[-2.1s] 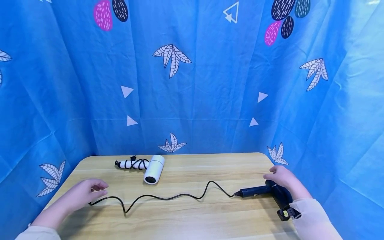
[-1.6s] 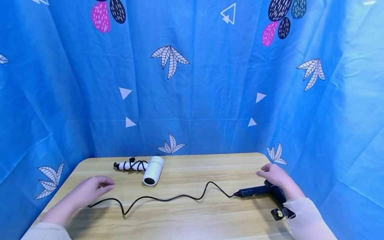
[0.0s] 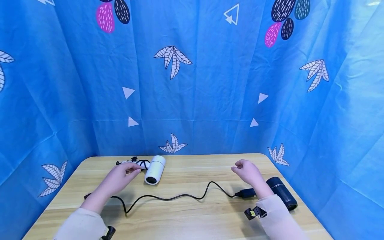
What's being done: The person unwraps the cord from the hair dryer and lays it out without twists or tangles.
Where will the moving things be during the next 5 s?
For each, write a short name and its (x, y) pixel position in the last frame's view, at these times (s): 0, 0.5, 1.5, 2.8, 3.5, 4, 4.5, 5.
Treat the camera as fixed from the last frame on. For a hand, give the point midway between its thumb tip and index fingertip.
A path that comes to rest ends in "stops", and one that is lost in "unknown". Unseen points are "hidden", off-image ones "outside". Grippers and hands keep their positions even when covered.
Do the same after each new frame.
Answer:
left hand: (138, 170) (142, 163) (142, 152) (136, 152) (137, 157) (136, 161) (136, 166) (137, 168)
right hand: (232, 167) (220, 166) (196, 165) (170, 165) (161, 165) (154, 169) (151, 175) (153, 175)

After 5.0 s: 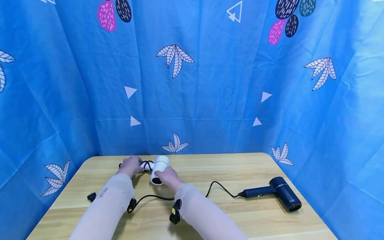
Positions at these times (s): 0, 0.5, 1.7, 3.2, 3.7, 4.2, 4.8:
white hair dryer with black cord: (157, 167) (159, 168) (161, 170) (167, 172) (170, 169) (174, 166) (177, 164)
left hand: (140, 167) (140, 170) (137, 176) (142, 178) (144, 174) (148, 171) (151, 170)
right hand: (156, 174) (158, 174) (159, 173) (165, 174) (169, 172) (174, 168) (177, 166)

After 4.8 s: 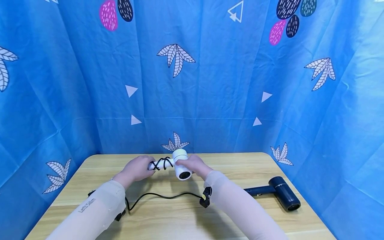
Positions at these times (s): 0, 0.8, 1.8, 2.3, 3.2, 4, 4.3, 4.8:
white hair dryer with black cord: (178, 163) (186, 160) (195, 158) (198, 157) (203, 157) (206, 159) stops
left hand: (152, 168) (161, 164) (169, 160) (172, 159) (174, 160) stops
right hand: (177, 165) (187, 163) (195, 161) (199, 159) (205, 158) (206, 161) stops

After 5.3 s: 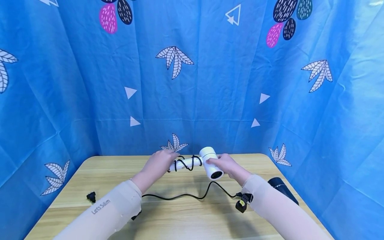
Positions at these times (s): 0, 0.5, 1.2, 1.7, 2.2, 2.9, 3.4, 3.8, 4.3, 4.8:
left hand: (173, 159) (174, 158) (169, 163) (169, 170) (175, 168) (176, 169) (173, 163) (172, 159) (171, 151) (168, 149)
right hand: (206, 163) (208, 163) (209, 163) (210, 161) (211, 158) (213, 159) stops

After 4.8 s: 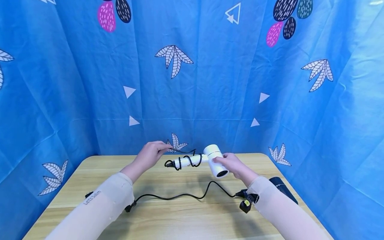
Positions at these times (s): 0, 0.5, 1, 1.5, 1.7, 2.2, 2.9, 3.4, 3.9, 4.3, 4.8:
left hand: (168, 149) (167, 154) (168, 161) (170, 169) (172, 171) (174, 174) (176, 177) (178, 175) (180, 171) (179, 163) (180, 155)

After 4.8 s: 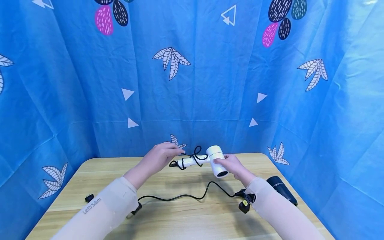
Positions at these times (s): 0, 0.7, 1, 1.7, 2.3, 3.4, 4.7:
left hand: (179, 156) (171, 147) (167, 146) (163, 152) (163, 159) (165, 168) (165, 167)

